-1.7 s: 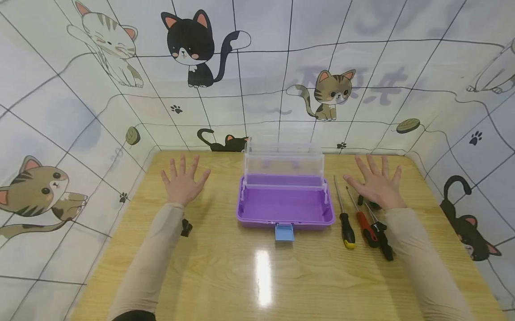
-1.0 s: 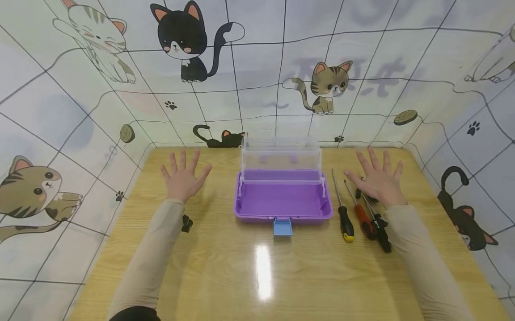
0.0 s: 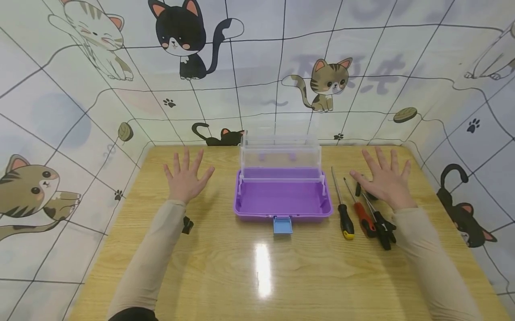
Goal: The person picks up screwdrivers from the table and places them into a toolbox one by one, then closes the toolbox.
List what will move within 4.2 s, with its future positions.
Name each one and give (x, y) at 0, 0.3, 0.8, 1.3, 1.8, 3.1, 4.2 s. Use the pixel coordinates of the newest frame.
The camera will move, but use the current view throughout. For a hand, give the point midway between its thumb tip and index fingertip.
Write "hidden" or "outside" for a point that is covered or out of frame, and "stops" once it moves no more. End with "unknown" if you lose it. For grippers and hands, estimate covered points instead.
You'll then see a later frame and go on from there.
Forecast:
right hand: (362, 161) (366, 163) (383, 171) (392, 180) (397, 191) (404, 221) (413, 216)

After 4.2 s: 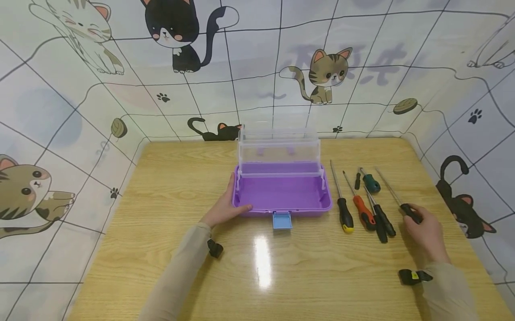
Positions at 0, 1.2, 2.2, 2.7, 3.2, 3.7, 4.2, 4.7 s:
slim flathead screwdriver with black and yellow handle: (401, 205) (397, 194) (377, 190) (365, 190) (353, 190) (342, 190) (335, 192) (329, 193)
right hand: (412, 210) (407, 199) (386, 194) (374, 192) (363, 192) (354, 193) (345, 194) (339, 196)

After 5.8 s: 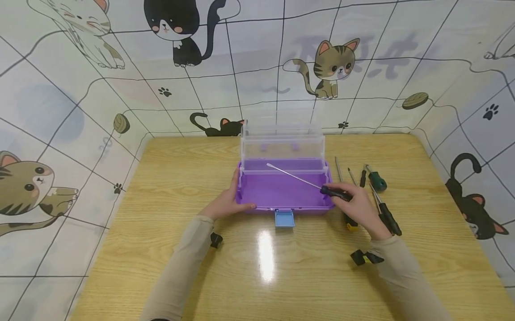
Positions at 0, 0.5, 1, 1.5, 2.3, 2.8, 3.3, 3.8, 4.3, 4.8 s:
slim flathead screwdriver with black and yellow handle: (322, 189) (311, 189) (302, 194) (295, 197) (294, 203) (286, 182) stops
right hand: (331, 192) (323, 193) (313, 196) (307, 197) (301, 200) (304, 198) (321, 193) (344, 191) (355, 197) (354, 200)

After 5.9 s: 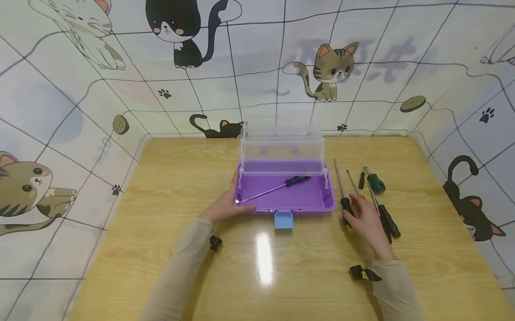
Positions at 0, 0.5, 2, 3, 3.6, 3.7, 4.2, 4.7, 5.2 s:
large screwdriver with black and yellow handle: (344, 200) (344, 198) (348, 190) (357, 180) (358, 175) (357, 175) (351, 174) (346, 174) (335, 178)
right hand: (352, 203) (351, 207) (359, 199) (367, 189) (368, 186) (368, 185) (364, 183) (359, 186) (350, 190)

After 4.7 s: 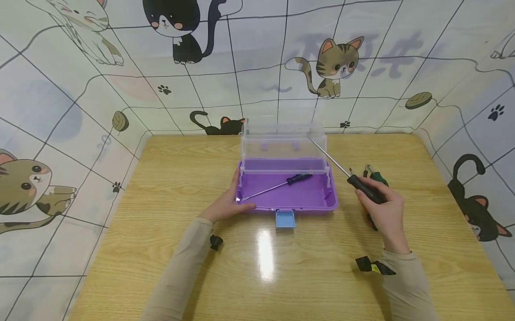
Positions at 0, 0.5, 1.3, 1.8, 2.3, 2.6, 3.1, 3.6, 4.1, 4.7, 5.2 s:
large screwdriver with black and yellow handle: (350, 178) (339, 183) (328, 189) (321, 193) (314, 194) (309, 195) (301, 193) (294, 189) (291, 190) (292, 187) (289, 192)
right hand: (362, 185) (353, 189) (341, 194) (334, 197) (328, 198) (322, 198) (314, 195) (306, 191) (302, 191) (307, 185) (329, 185)

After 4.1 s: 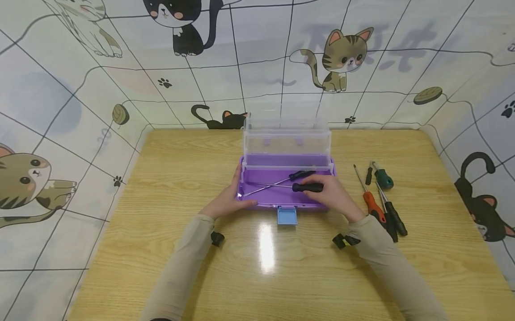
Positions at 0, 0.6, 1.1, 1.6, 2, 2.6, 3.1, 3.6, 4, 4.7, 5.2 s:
right hand: (305, 189) (310, 182) (333, 183) (349, 181) (362, 180) (371, 192) (380, 199) (381, 201) (377, 201) stops

